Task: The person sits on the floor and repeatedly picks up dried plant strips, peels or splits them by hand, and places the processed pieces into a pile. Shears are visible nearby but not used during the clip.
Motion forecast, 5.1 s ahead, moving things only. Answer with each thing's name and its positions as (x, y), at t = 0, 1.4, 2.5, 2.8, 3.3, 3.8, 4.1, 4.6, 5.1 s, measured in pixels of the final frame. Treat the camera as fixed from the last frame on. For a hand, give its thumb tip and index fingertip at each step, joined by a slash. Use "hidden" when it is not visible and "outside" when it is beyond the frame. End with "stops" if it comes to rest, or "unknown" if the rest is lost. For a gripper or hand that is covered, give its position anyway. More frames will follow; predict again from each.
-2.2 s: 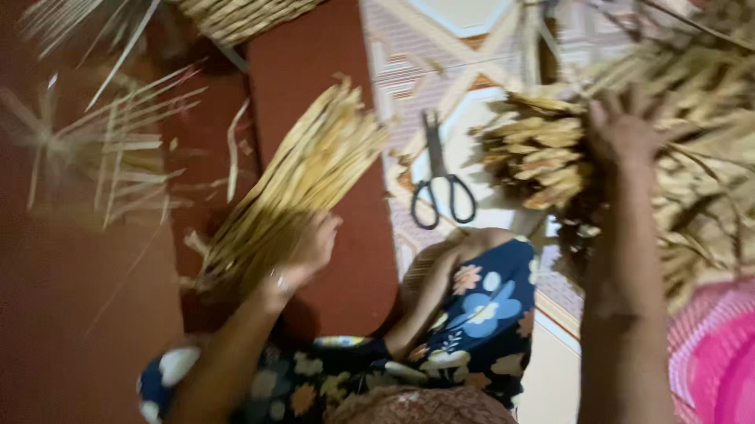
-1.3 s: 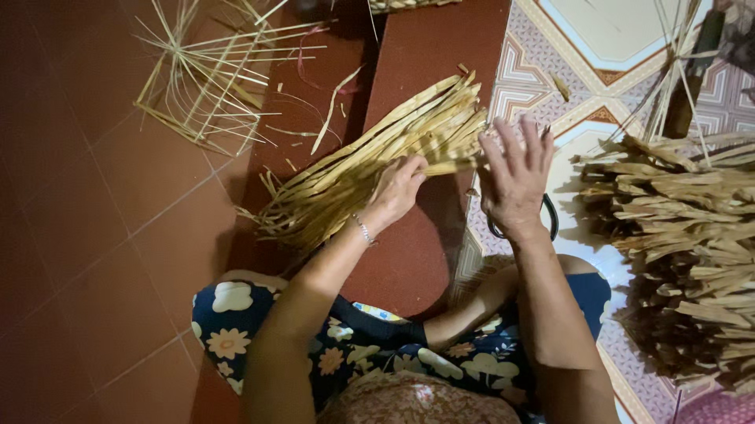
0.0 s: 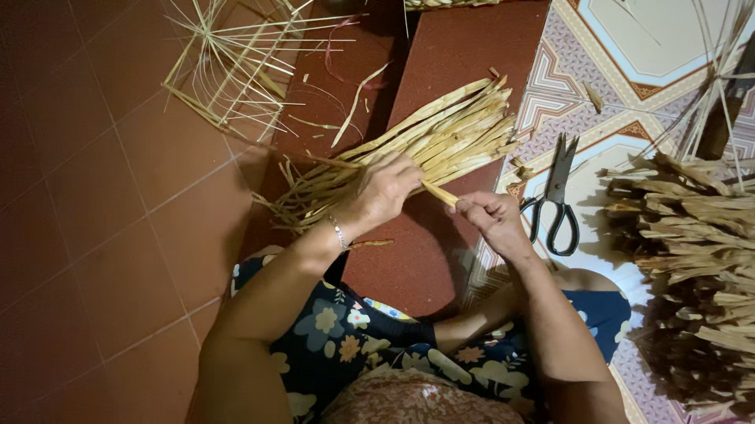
dried plant strip: (429, 187) (449, 205) (444, 188) (514, 118) outside hidden hidden hidden hidden
left hand: (417, 179)/(423, 174) (450, 208)/(456, 192) (407, 175)/(416, 168) (419, 189)/(423, 183) (424, 208)/(429, 197) (383, 177)/(385, 172) (388, 170)/(388, 156) (417, 177)/(424, 174) (405, 168)/(413, 155)
right hand: (465, 207)/(453, 205) (460, 202)/(461, 194) (501, 217)/(498, 209) (572, 169)/(575, 159) (721, 214)/outside (602, 160)/(605, 160) (530, 169)/(536, 167) (484, 175)/(492, 146) (461, 199)/(459, 186)

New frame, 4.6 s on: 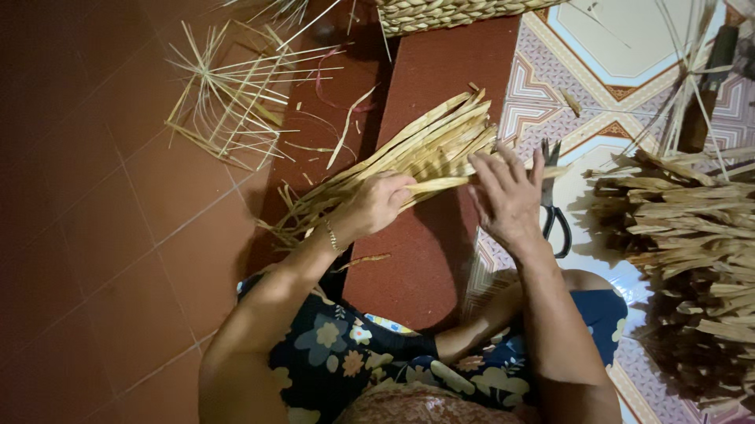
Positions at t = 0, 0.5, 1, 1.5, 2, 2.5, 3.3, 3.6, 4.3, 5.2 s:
dried plant strip: (434, 184) (421, 189) (430, 193) (424, 191) (427, 190) (432, 199) (441, 213) (440, 214) (437, 204) (413, 189)
left hand: (407, 190)/(414, 187) (392, 182)/(399, 170) (411, 201)/(416, 196) (403, 183)/(405, 175) (407, 194)/(412, 198) (411, 194)/(413, 191) (438, 218)/(442, 199) (438, 216)/(439, 207) (431, 197)/(438, 197) (373, 178)/(373, 187)
right hand: (469, 183)/(473, 155) (450, 208)/(447, 196) (467, 193)/(470, 196) (453, 205)/(447, 206) (450, 205)/(450, 190) (460, 207)/(454, 212) (449, 207)/(449, 206) (448, 218)/(445, 203) (439, 212)/(436, 200) (487, 195)/(493, 191)

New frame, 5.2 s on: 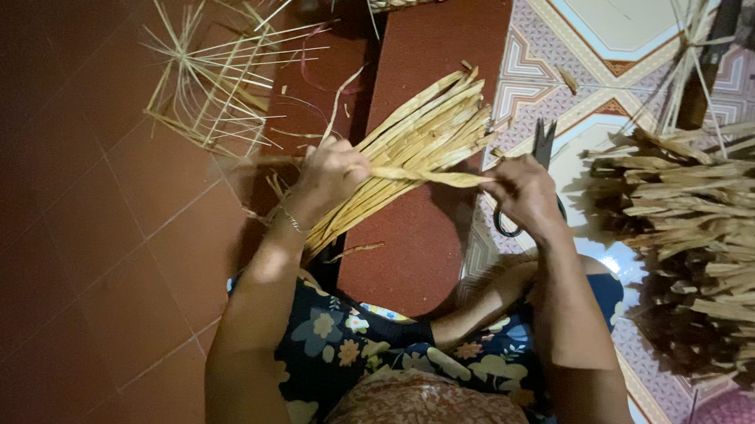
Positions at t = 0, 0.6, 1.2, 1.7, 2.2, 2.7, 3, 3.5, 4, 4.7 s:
black-handled shears: (539, 171) (539, 171) (539, 171) (539, 171) (539, 171) (539, 171) (539, 171) (549, 191) (559, 181) (456, 218)
dried plant strip: (407, 174) (436, 179) (443, 215) (455, 198) (446, 217) (436, 219) (428, 210) (419, 194) (414, 197) (420, 206)
left hand: (366, 164)/(366, 173) (432, 193)/(440, 169) (446, 206)/(451, 194) (452, 209)/(442, 206) (451, 200)/(454, 188) (453, 203)/(454, 193) (441, 189)/(440, 192) (420, 156)/(418, 157) (422, 157)/(423, 157) (433, 160)/(433, 168)
right hand: (484, 179)/(489, 174) (462, 199)/(470, 171) (467, 188)/(477, 158) (462, 195)/(466, 184) (472, 190)/(474, 174) (462, 197)/(470, 189) (487, 187)/(486, 175) (534, 210)/(567, 201) (545, 185)/(585, 182) (451, 241)/(473, 198)

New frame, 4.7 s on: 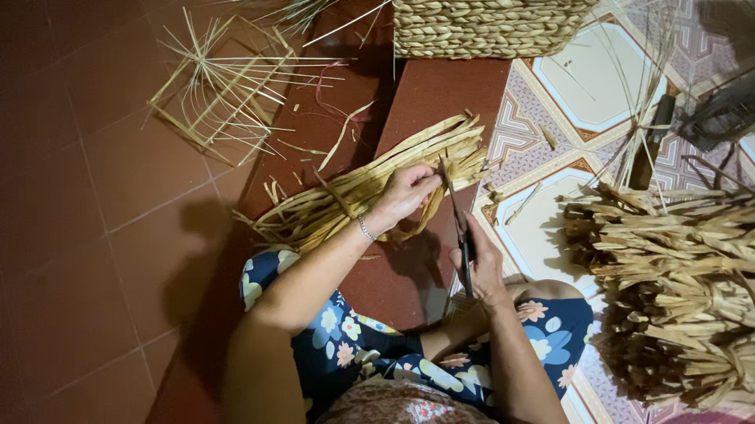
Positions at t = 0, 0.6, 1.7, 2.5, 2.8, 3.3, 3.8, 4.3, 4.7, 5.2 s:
black-handled shears: (460, 226) (457, 236) (497, 222) (486, 219) stops
dried plant strip: (425, 218) (431, 220) (443, 224) outside (701, 220) outside outside hidden hidden hidden
left hand: (439, 179)/(437, 187) (446, 188)/(446, 195) (448, 218)/(449, 213) (443, 223)/(449, 212) (438, 225)/(444, 216) (439, 225)/(443, 218) (439, 227)/(442, 220) (427, 218)/(428, 212) (395, 204)/(394, 201) (404, 191)/(410, 194)
right hand: (452, 247)/(470, 214) (446, 255)/(460, 233) (482, 236)/(495, 242) outside (679, 223)/(679, 215) outside outside (687, 235)/(687, 216) (543, 187)/(540, 182) (507, 188)/(519, 166)

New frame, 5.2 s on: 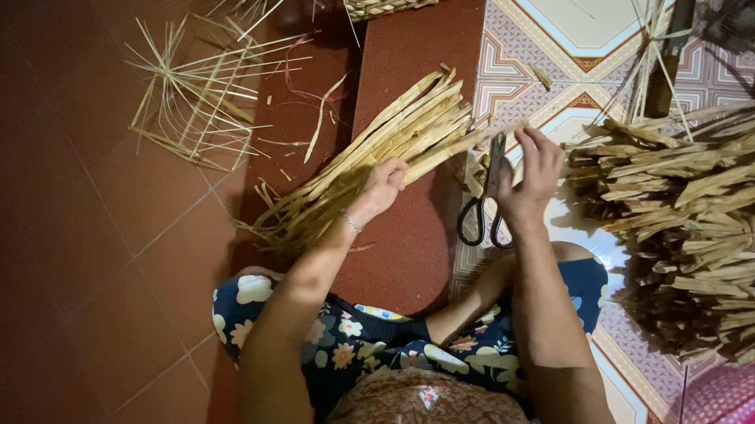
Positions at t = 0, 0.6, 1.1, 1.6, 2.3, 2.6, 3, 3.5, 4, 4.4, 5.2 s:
dried plant strip: (427, 161) (413, 180) (416, 180) (413, 183) (420, 188) (419, 190) (425, 189) (426, 194) (429, 201) (425, 203) (422, 218)
left hand: (398, 174)/(405, 176) (386, 183)/(388, 173) (384, 178)/(388, 176) (385, 179)/(395, 172) (402, 187)/(405, 190) (398, 184)/(400, 182) (408, 193)/(412, 197) (413, 194)/(413, 195) (428, 210)/(428, 192) (422, 200)/(419, 197) (413, 223)/(422, 209)
right hand: (509, 159)/(520, 133) (463, 186)/(460, 176) (459, 185)/(451, 188) (449, 196)/(447, 196) (442, 196)/(438, 192) (441, 197)/(438, 197) (439, 191)/(440, 185) (439, 193)/(440, 190) (443, 197)/(437, 190) (435, 205)/(431, 193) (485, 154)/(469, 149)

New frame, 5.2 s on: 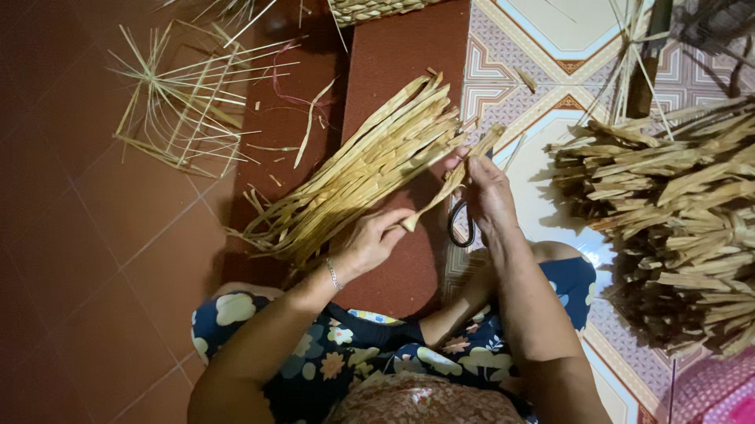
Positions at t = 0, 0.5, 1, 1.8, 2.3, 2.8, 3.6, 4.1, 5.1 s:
black-handled shears: (472, 200) (472, 200) (472, 200) (482, 198) (487, 191) (430, 234) (467, 215) (531, 192) (480, 203)
dried plant strip: (413, 220) (418, 241) (404, 270) (400, 258) (398, 259) (393, 259) (400, 263) (434, 151) (427, 187)
left hand: (404, 226)/(413, 211) (401, 264)/(403, 236) (414, 195)/(415, 184) (397, 180)/(398, 178) (402, 176)/(403, 177) (416, 177)/(415, 180) (420, 169)/(423, 175) (438, 161)/(431, 153) (443, 169)/(441, 173)
right hand: (473, 155)/(456, 150) (461, 174)/(460, 176) (417, 211)/(421, 209) (480, 198)/(501, 197) (483, 198)/(499, 184) (433, 247)/(449, 211) (460, 227)/(462, 218) (525, 192)/(507, 191) (473, 209)/(470, 201)

